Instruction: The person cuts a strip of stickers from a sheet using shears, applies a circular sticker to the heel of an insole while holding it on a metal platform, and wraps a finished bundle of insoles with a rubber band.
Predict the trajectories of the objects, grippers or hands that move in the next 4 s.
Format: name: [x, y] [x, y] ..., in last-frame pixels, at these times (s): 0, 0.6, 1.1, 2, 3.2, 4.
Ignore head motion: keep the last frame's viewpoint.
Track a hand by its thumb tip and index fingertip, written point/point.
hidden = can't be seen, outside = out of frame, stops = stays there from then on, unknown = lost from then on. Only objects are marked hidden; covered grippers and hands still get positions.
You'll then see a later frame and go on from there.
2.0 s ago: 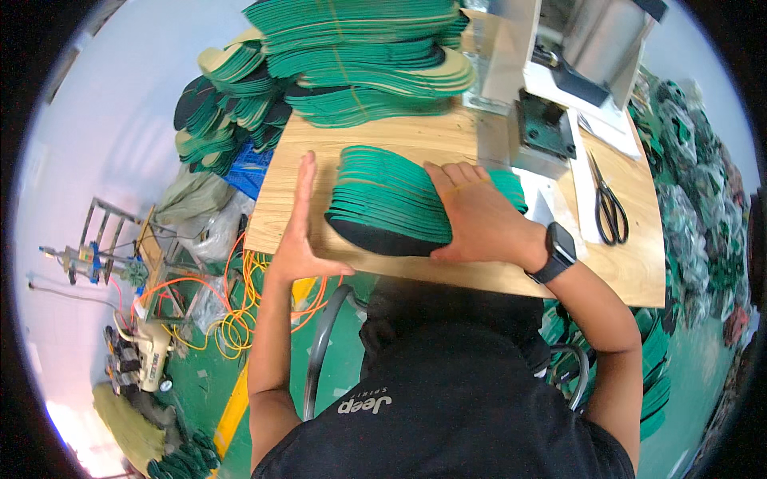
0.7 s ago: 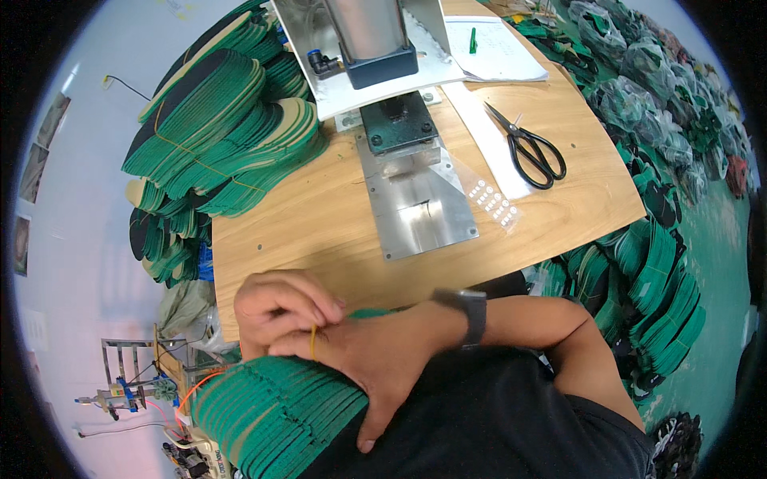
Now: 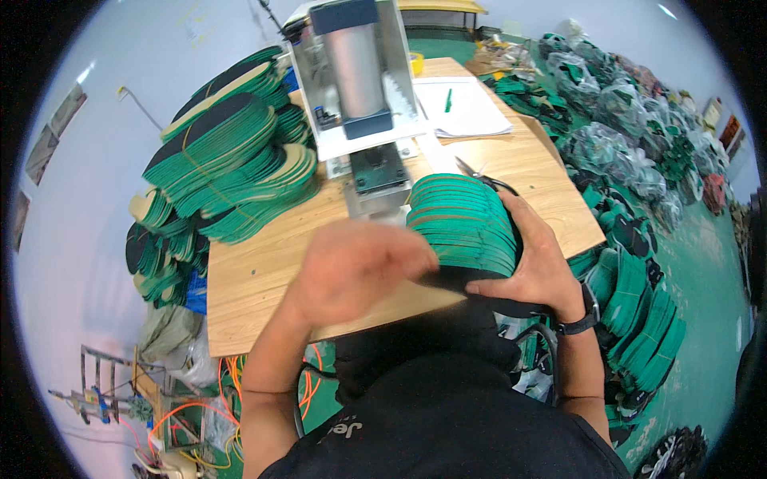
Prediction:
thick bundle of green and black insoles with white logo: [461, 230] [574, 207] [457, 167] hidden hidden hidden
yellow rubber band: [453, 219] [548, 271] [448, 200] hidden hidden hidden
banded bundle of plain green and black insoles: [210, 146] [210, 146] [210, 146] [210, 146] [242, 334] [249, 334]
left hand: [417, 276]/[417, 270] [477, 301]/[471, 258] [455, 260]/[435, 189] [161, 207]/[155, 196] [214, 316]/[174, 304] [243, 334]/[191, 321]
right hand: [472, 279]/[496, 198] [568, 231]/[575, 179] [486, 297]/[530, 227] unknown

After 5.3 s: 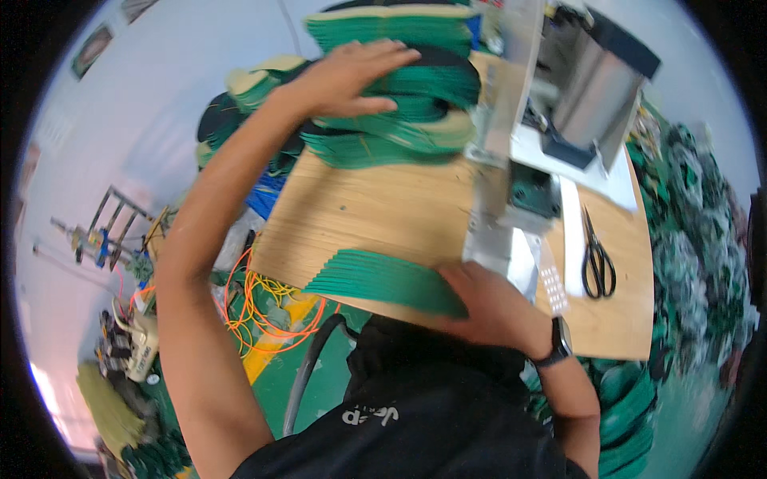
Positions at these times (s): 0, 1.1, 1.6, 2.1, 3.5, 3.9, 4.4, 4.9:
banded bundle of plain green and black insoles: [401, 74] [381, 85] stops
thin stack of green and black insoles: [389, 285] [403, 273] [421, 267] [418, 277] [444, 290] [443, 289] [446, 277] [455, 220]
left hand: [381, 93]/[409, 51] [363, 287]/[370, 225] [380, 293]/[369, 231] [375, 295]/[371, 247] [377, 314]/[384, 247] [375, 315]/[382, 245] [374, 293]/[373, 216] [396, 237]/[397, 168]
right hand: [441, 320]/[436, 274] [460, 308]/[466, 257] [475, 304]/[489, 250] [481, 312]/[490, 262] [504, 333]/[525, 283] [504, 336]/[526, 284] [513, 312]/[526, 266] [509, 257]/[529, 228]

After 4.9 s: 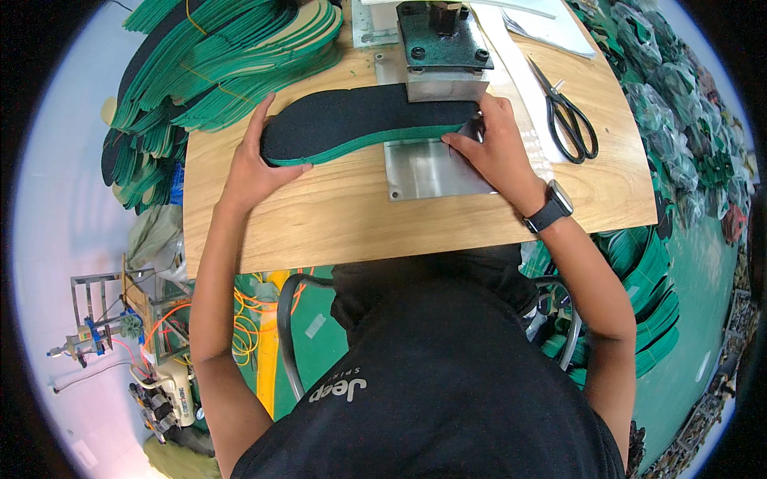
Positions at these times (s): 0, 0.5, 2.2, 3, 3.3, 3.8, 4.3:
black shears: [563, 111] [563, 111] [537, 262] [537, 267] [533, 266] [604, 154] [593, 117]
short clear strip of white logo stickers: [535, 156] [534, 163] [463, 213] [470, 232] [464, 235] [536, 268] [464, 227]
left hand: [307, 169]/[274, 95] [276, 189]/[253, 156] [468, 184]/[471, 194] [494, 213]/[489, 220] [493, 221]/[484, 227] [535, 267]/[533, 258] [469, 209]/[482, 199]
right hand: [452, 139]/[465, 97] [533, 171]/[540, 147] [531, 326]/[528, 241] [542, 333]/[520, 248] [528, 323]/[519, 255] [596, 167]/[610, 153] [471, 242]/[469, 236]

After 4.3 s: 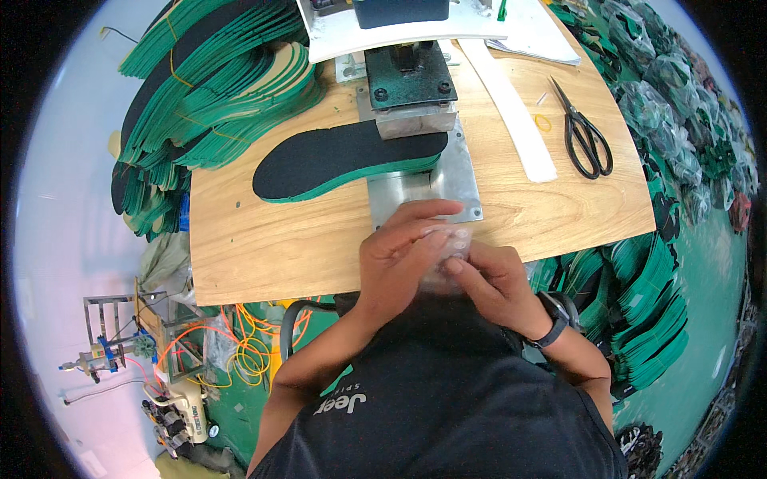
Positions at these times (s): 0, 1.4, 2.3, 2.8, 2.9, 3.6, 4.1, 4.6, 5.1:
short clear strip of white logo stickers: [446, 254] [423, 170] [468, 184] [422, 157] stops
left hand: [442, 240]/[455, 229] [365, 178]/[352, 123] [321, 148]/[326, 137] [316, 149]/[322, 139] [319, 149]/[325, 139] [363, 173]/[355, 121] [312, 141]/[318, 131] [318, 144]/[321, 137] [366, 177]/[355, 119]
right hand: [447, 270]/[447, 263] [427, 159]/[426, 180] [480, 197]/[470, 215] [437, 159]/[437, 181] [436, 161]/[437, 183] [438, 163]/[432, 181] [437, 168]/[439, 188] [434, 161]/[436, 181] [435, 156]/[433, 176]

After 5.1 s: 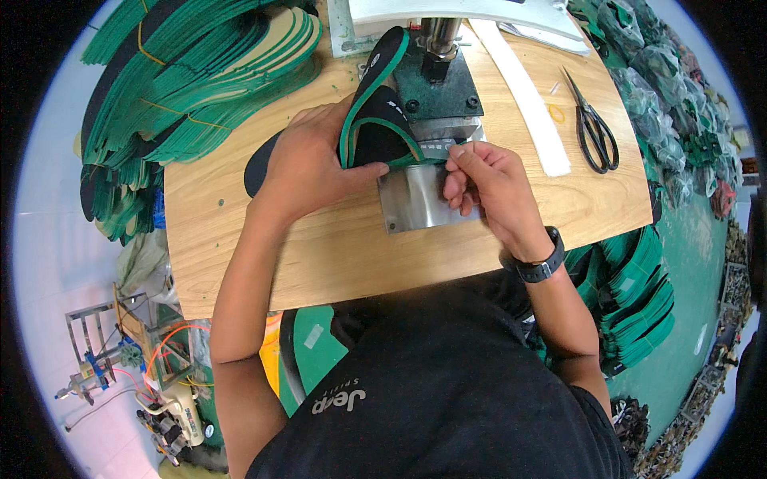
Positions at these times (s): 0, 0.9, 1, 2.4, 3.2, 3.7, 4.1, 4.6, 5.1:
thin stack of green and black insoles: [360, 141] [352, 144] [350, 144] [356, 137] [340, 147] stops
short clear strip of white logo stickers: [437, 148] [433, 141] [431, 140] [428, 134] [426, 142] [428, 137] stops
left hand: [377, 169]/[363, 102] [317, 129]/[321, 123] [318, 128]/[321, 125] [373, 164]/[358, 93] [302, 128]/[306, 125] stops
right hand: [456, 146]/[452, 168] [449, 142]/[455, 168] [448, 141]/[455, 167] [449, 154]/[450, 142] [446, 164]/[444, 149] [438, 180]/[441, 145] [434, 181]/[436, 141] [443, 200]/[439, 147] [445, 186]/[434, 138]

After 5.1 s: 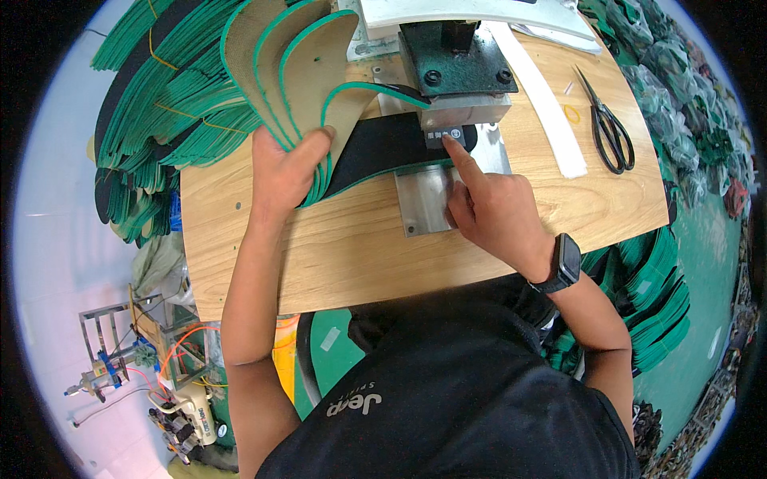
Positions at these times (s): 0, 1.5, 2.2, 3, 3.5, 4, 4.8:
black shears: [605, 121] [605, 121] [605, 121] [663, 170] [563, 276] [559, 282] [547, 286]
long clear strip of white logo stickers: hidden hidden [549, 248] [465, 210] [479, 230] [475, 244] [486, 256]
left hand: [324, 128]/[323, 122] [339, 120]/[245, 46] [556, 224]/[571, 173] [471, 206]/[481, 209] [472, 219]/[479, 221] [476, 223]/[479, 227] [496, 237]/[494, 242]
right hand: [464, 188]/[452, 140] [517, 40]/[531, 47] [560, 348]/[564, 342] [653, 189]/[645, 158] [560, 352]/[544, 250] [568, 355]/[539, 255] [563, 357]/[526, 265]

